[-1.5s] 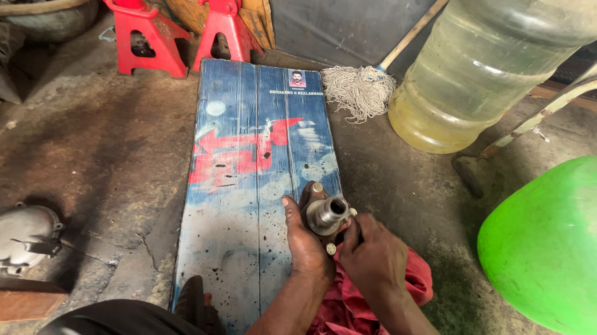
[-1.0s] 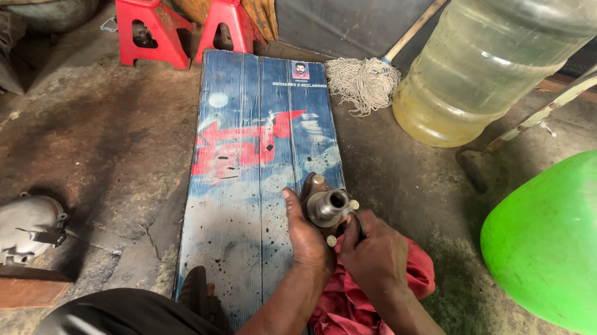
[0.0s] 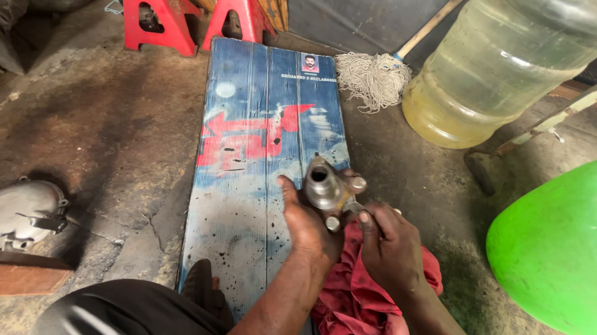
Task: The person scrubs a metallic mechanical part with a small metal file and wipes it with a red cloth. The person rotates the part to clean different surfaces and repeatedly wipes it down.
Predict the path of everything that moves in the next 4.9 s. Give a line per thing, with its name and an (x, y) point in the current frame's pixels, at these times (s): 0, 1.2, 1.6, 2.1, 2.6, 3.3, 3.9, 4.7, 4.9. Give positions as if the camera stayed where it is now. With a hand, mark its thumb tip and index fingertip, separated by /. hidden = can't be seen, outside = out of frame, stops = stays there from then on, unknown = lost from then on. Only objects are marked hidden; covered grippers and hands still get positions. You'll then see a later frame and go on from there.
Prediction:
metal wheel hub with studs: (326, 191) (340, 190) (335, 191) (332, 189) (340, 192) (335, 194) (325, 188) (347, 192) (333, 187)
small flat metal file: (362, 209) (392, 215) (390, 216) (391, 216) (370, 204) (400, 201) (426, 198) (373, 222) (415, 207)
red cloth: (362, 284) (362, 284) (362, 284) (362, 284) (362, 284) (362, 284) (369, 263) (357, 270) (358, 270)
left hand: (278, 180)/(329, 164) (289, 176)/(335, 167) (284, 178)/(331, 164) (284, 178)/(331, 163) (289, 181)/(338, 166) (282, 178)/(333, 166) (287, 175)/(326, 162) (304, 169)/(338, 149) (287, 175)/(326, 154)
right hand: (367, 213)/(365, 211) (359, 225)/(355, 218) (356, 221)/(355, 214) (359, 224)/(357, 214) (366, 216)/(363, 213) (352, 227)/(350, 223) (402, 208)/(402, 199) (350, 251)/(331, 227) (388, 230)/(377, 219)

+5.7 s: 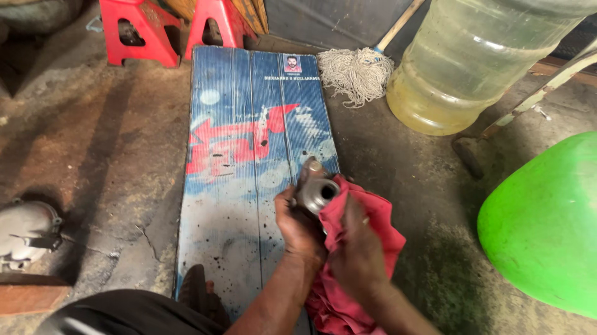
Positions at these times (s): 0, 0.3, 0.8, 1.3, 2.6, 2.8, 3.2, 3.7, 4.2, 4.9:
metal wheel hub with studs: (317, 193) (303, 186) (287, 179) (330, 209) (329, 188) (350, 191) (319, 176) (345, 188) (318, 185) (298, 178)
small flat metal file: hidden hidden hidden hidden (328, 245) (322, 228) (333, 230) (348, 233) (363, 235) (419, 197)
red cloth: (353, 251) (351, 262) (341, 263) (347, 280) (345, 263) (341, 260) (354, 251) (350, 269) (340, 263) (349, 255)
left hand: (284, 184)/(316, 166) (271, 181)/(308, 165) (256, 173)/(293, 149) (302, 192)/(334, 164) (298, 181)/(319, 148) (309, 181)/(326, 146) (281, 161)/(295, 135) (342, 205)/(356, 167) (301, 177)/(322, 140) (275, 169)/(294, 131)
right hand: (344, 238)/(342, 198) (400, 211)/(390, 202) (378, 218)/(362, 221) (352, 217)/(343, 192) (333, 243)/(322, 212) (334, 244)/(326, 197) (384, 199)/(380, 189) (362, 208)/(363, 198) (356, 235)/(357, 204) (406, 207)/(395, 194)

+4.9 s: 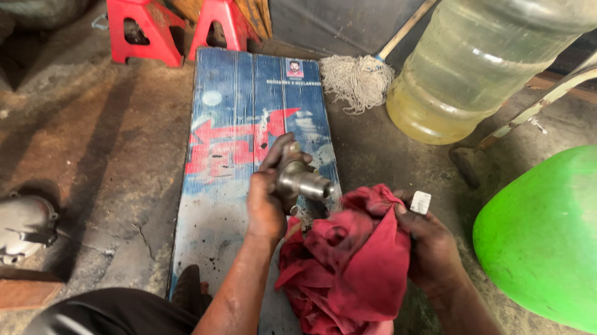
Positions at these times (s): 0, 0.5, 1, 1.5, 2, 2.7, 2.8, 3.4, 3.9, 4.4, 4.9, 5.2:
metal wheel hub with studs: (298, 181) (316, 187) (336, 200) (333, 210) (349, 207) (316, 222) (321, 220) (334, 192) (328, 196) (348, 183) (342, 184) (328, 179)
small flat metal file: (418, 205) (421, 197) (381, 208) (361, 251) (381, 222) (366, 239) (366, 237) (364, 225) (363, 215) (354, 228) (346, 240) (340, 248)
red cloth: (347, 261) (346, 257) (343, 274) (340, 273) (342, 273) (335, 263) (335, 267) (334, 266) (336, 266) (337, 259) (342, 254) (342, 259)
left hand: (276, 172)/(296, 135) (292, 178)/(315, 143) (315, 189)/(336, 156) (330, 186)/(349, 176) (341, 202)/(351, 161) (297, 182)/(312, 174) (286, 176)/(308, 170) (308, 168)/(330, 166) (279, 194)/(328, 148) (310, 166)/(326, 165) (317, 176)/(329, 165) (307, 181)/(310, 184)
right hand: (405, 214)/(394, 201) (392, 208)/(395, 195) (368, 218)/(361, 212) (362, 250)/(367, 236) (360, 233)/(352, 236) (352, 241)/(351, 241) (351, 239)/(346, 241) (356, 226)/(356, 229) (358, 231)/(337, 227) (379, 214)/(381, 220) (368, 216)/(361, 215) (350, 243)/(347, 236)

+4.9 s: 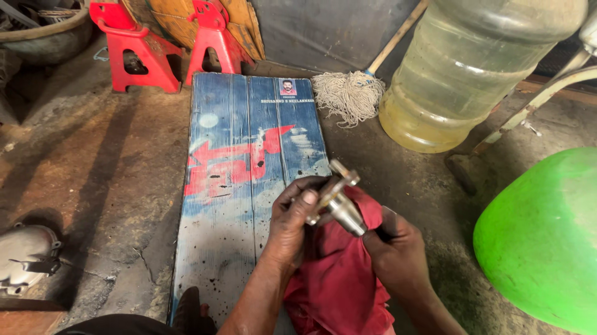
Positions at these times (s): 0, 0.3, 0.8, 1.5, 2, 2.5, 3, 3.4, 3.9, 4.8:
metal wheel hub with studs: (336, 200) (322, 196) (304, 194) (298, 194) (304, 196) (303, 205) (279, 190) (316, 204) (324, 213) (319, 223)
small flat metal file: (343, 255) (338, 263) hidden hidden (345, 243) (361, 243) (380, 242) (353, 247) (376, 247) hidden
red cloth: (340, 270) (341, 275) (346, 251) (351, 268) (334, 284) (336, 290) (334, 276) (330, 297) (322, 286) (319, 296)
left hand: (309, 195)/(322, 183) (302, 198)/(304, 202) (278, 195)/(294, 191) (265, 198)/(280, 195) (280, 195)/(297, 189) (268, 201)/(285, 193) (245, 190)/(269, 183) (288, 203)/(313, 187) (302, 193)/(320, 188) (320, 201)/(323, 204)
right hand: (364, 231)/(357, 229) (348, 258)/(345, 251) (351, 231)/(361, 221) (381, 202)/(368, 215) (346, 245)/(344, 234) (361, 261)/(341, 257) (355, 242)/(357, 248) (340, 283)/(328, 250) (350, 270)/(352, 261) (331, 280)/(329, 255)

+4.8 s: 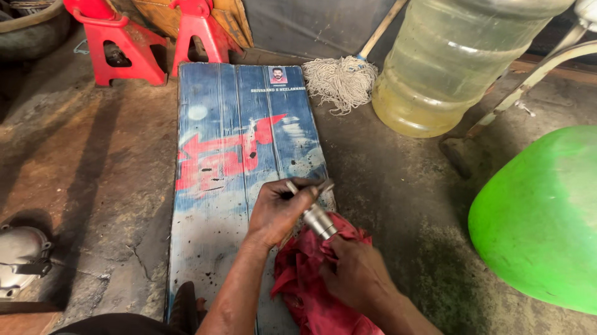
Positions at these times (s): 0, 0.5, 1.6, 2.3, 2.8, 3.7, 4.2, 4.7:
metal wheel hub with studs: (314, 212) (319, 205) (280, 188) (272, 183) (278, 186) (311, 201) (318, 207) (279, 192)
small flat metal file: hidden hidden hidden hidden hidden (350, 246) (379, 235) (408, 225)
red cloth: (317, 284) (324, 280) (339, 264) (335, 258) (338, 251) (321, 264) (321, 264) (339, 257)
left hand: (314, 190)/(317, 193) (308, 184)/(319, 172) (252, 174)/(272, 153) (248, 172)/(259, 148) (253, 174)/(263, 152) (315, 202)/(319, 170) (305, 199)/(318, 172) (250, 178)/(272, 156)
right hand: (328, 268)/(325, 244) (333, 250)/(343, 248) (378, 208)/(387, 193) (401, 226)/(402, 229) (397, 229)/(386, 221) (355, 234)/(337, 235) (340, 235)/(333, 245) (385, 223)/(388, 221)

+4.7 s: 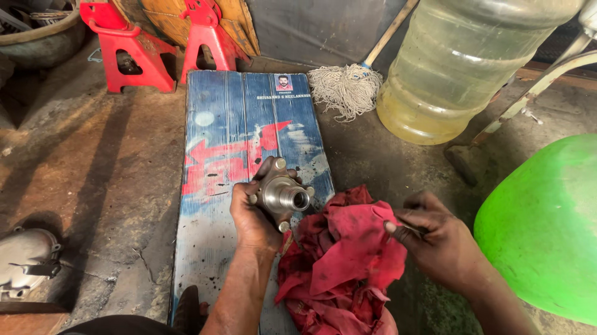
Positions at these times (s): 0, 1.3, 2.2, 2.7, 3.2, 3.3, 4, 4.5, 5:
metal wheel hub with studs: (282, 195) (316, 207) (315, 204) (327, 202) (334, 208) (303, 198) (309, 198) (329, 209) (309, 200)
small flat metal file: (410, 229) (358, 232) (358, 243) (373, 229) (388, 211) (358, 237) (364, 218) hidden hidden
red cloth: (340, 261) (322, 270) (332, 266) (339, 273) (342, 271) (335, 265) (335, 269) (338, 272) (332, 266)
left hand: (253, 181)/(276, 159) (298, 203)/(313, 176) (304, 193)/(312, 170) (323, 214)/(336, 178) (332, 212)/(339, 184) (307, 196)/(312, 172) (302, 205)/(308, 171) (312, 212)/(318, 176) (301, 201)/(305, 170)
right hand: (387, 227)/(390, 225) (337, 232)/(347, 252) (347, 241)/(351, 221) (362, 237)/(360, 230) (365, 211)/(360, 212) (357, 223)/(356, 214) (342, 226)/(346, 217) (367, 225)/(369, 222) (348, 220)/(352, 206)

